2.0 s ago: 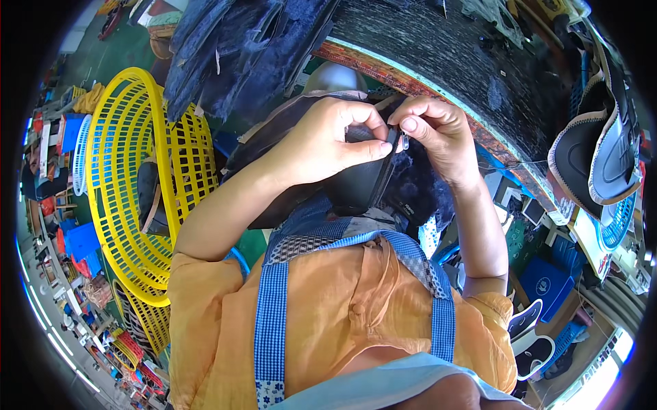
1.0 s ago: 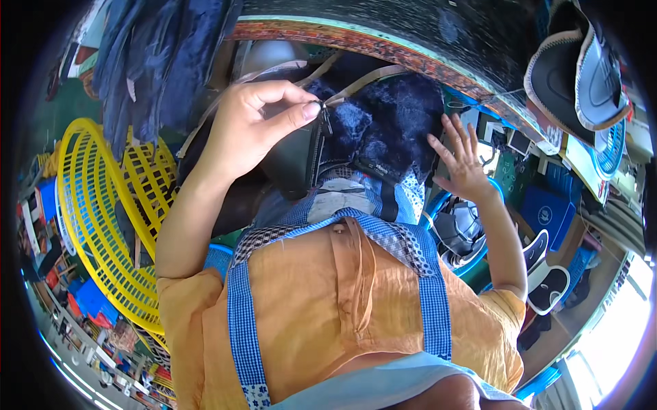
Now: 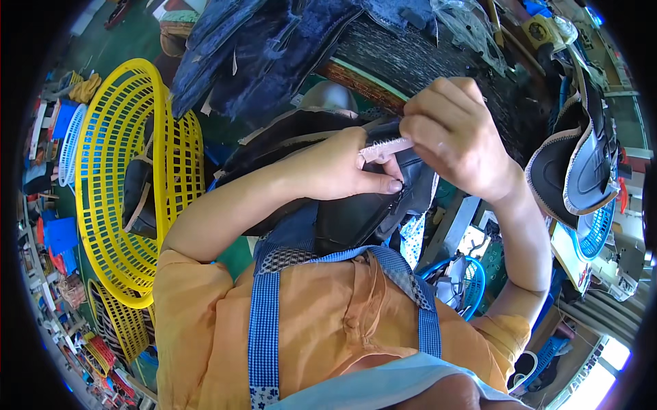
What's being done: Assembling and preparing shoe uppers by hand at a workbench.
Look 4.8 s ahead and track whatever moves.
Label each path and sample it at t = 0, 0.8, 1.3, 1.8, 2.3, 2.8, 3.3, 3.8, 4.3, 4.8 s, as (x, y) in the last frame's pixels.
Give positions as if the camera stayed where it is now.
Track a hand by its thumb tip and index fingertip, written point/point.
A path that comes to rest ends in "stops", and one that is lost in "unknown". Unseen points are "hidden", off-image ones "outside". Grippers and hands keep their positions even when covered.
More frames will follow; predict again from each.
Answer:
black fur-lined shoe upper: (385, 202) (402, 186) (427, 205) (427, 206) (412, 232) (410, 229) (395, 225) (389, 222) stops
small zipper slider: (401, 189) hidden hidden hidden hidden (400, 209) (392, 185) (385, 183) (386, 192) (389, 195)
left hand: (399, 190)/(391, 183) (407, 213)/(401, 208) (408, 240)/(404, 236) (401, 242)/(404, 234) (388, 254)/(395, 247) (390, 217)/(393, 210) (380, 191)/(381, 183) (375, 190)/(377, 182) (378, 196)/(377, 188) (384, 206)/(382, 193)
right hand: (416, 147)/(411, 129) (448, 172)/(449, 163) (453, 201)/(436, 184) (437, 209)/(443, 191) (423, 243)/(390, 204) (442, 234)/(437, 210) (406, 237)/(401, 212) (398, 231)/(393, 205) (399, 229)/(391, 203) (400, 227)/(390, 200)

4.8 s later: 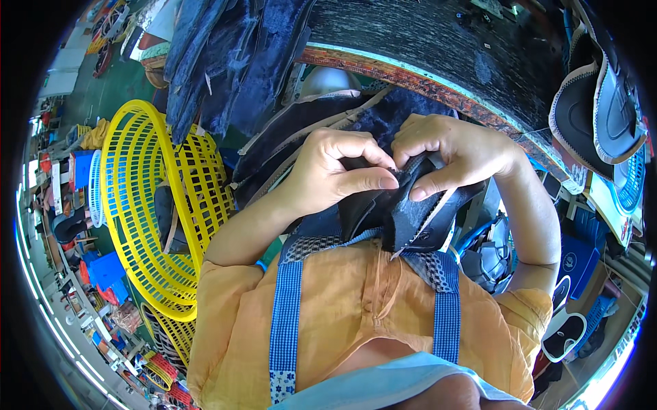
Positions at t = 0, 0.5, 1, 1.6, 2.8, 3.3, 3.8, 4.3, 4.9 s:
black fur-lined shoe upper: (395, 205) (386, 183) (393, 185) (391, 183) (179, 211) (166, 228) stops
black fur-lined shoe upper: (388, 117) (388, 117) (388, 117) (388, 117) (388, 117) (388, 117) (324, 175) (357, 163) (387, 165)
left hand: (393, 187)/(389, 173) (390, 151)/(385, 154) (394, 122)/(393, 127) (392, 118)/(389, 125) (154, 208)/(151, 203) (264, 231)/(274, 210) (270, 231)/(282, 205) (347, 158)/(343, 141) (371, 150)/(364, 142)
right hand: (415, 206)/(401, 178) (413, 195)/(426, 125) (397, 161)/(395, 150) (389, 172)/(395, 168) (363, 121)/(343, 102) (355, 149)/(341, 125) (317, 220)/(331, 185) (325, 201)/(320, 200) (477, 30)/(482, 27)

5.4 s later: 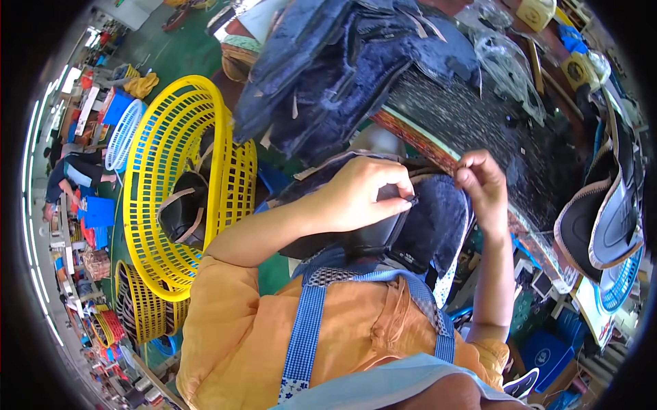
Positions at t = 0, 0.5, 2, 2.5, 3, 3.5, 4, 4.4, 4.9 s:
black fur-lined shoe upper: (400, 225) (395, 229) (380, 223) (394, 227) (412, 240) (431, 242) (431, 241) (439, 254) (451, 251)
small zipper slider: (459, 167) (422, 186) (404, 184) (403, 197) (431, 226) (433, 244) hidden hidden hidden
left hand: (402, 206)/(398, 196) (412, 202)/(407, 192) (398, 189)/(399, 178) (399, 194)/(397, 191) (431, 228)/(428, 220) (430, 245)/(428, 238) (423, 252)/(425, 247) (424, 257)/(426, 254) (426, 262)/(420, 259)
right hand: (459, 169)/(460, 166) (426, 183)/(425, 174) (404, 189)/(410, 172) (461, 260)/(448, 233) (456, 194)/(459, 194) (463, 180)/(455, 163) (461, 202)/(459, 188) (482, 247)/(484, 237) (472, 240)/(474, 227)

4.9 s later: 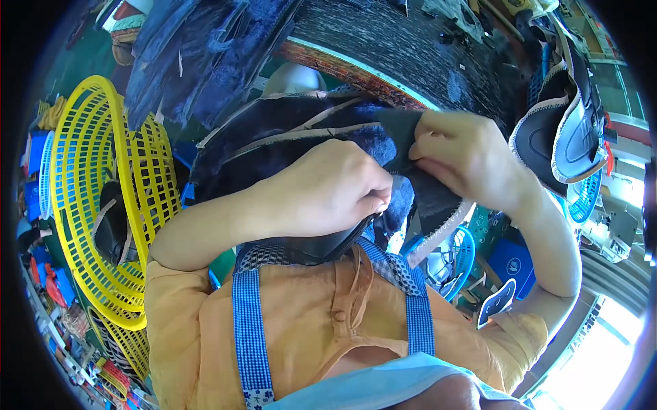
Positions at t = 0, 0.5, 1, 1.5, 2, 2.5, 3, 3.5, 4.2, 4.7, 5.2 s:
black fur-lined shoe upper: (406, 184) (390, 196) (354, 208) (350, 209) (352, 207) (351, 206) (341, 181) (351, 175) (343, 170) (381, 180) (367, 187)
small zipper slider: hidden hidden (359, 168) (352, 165) (357, 176) hidden hidden hidden hidden hidden (390, 159)
left hand: (380, 204)/(372, 201) (379, 218)/(378, 210) (348, 169)/(344, 164) (346, 167)/(345, 159) (353, 180)/(350, 169) (359, 170)/(351, 171) (356, 138)/(353, 150) (358, 119)/(359, 128) (353, 148)/(347, 132) (355, 226)/(368, 191) (346, 197)/(348, 174)
right hand: (429, 168)/(429, 152) (397, 181)/(366, 159) (377, 213)/(374, 194) unknown

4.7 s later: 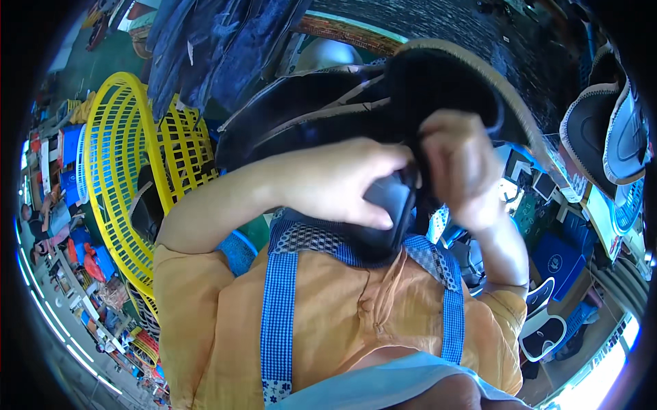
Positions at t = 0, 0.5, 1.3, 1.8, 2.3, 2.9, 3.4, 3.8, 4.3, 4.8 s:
black fur-lined shoe upper: (416, 164) (399, 172) (394, 179) (391, 175) (393, 174) (397, 174) (398, 169) (399, 166) (409, 164) (396, 168)
small zipper slider: hidden (425, 142) (435, 126) (421, 116) (428, 111) (430, 110) (422, 119) (397, 119) (404, 141) (398, 136)
left hand: (386, 214)/(402, 175) (375, 182)/(379, 156) (404, 166)/(398, 153) (406, 157)/(394, 140) (408, 152)/(395, 136) (412, 150)/(400, 136) (416, 135)/(414, 121) (391, 124)/(391, 118) (398, 149)/(395, 143) (393, 167)/(392, 156)
right hand: (429, 142)/(439, 139) (427, 138)/(440, 130) (442, 113)/(422, 110) (433, 102)/(421, 107) (440, 101)/(431, 103) (440, 103)/(434, 103) (429, 119)/(433, 103) (475, 213)/(476, 177) (469, 185)/(478, 166) (506, 170)/(461, 142)

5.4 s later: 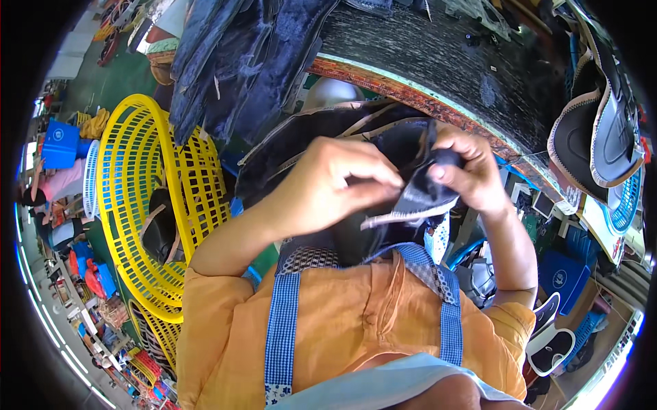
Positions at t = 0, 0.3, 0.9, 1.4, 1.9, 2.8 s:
black fur-lined shoe upper: (395, 200) (387, 199) (383, 196) stops
left hand: (387, 192)/(390, 185) (384, 167)/(379, 160) (380, 154)/(382, 149) (377, 155)/(377, 153) (382, 169)/(380, 163) (385, 158)/(386, 157)
right hand: (425, 183)/(430, 168) (407, 213)/(406, 184) (399, 217)/(400, 192) (398, 216)/(399, 192) (400, 213)/(400, 186) (394, 198)/(404, 161)

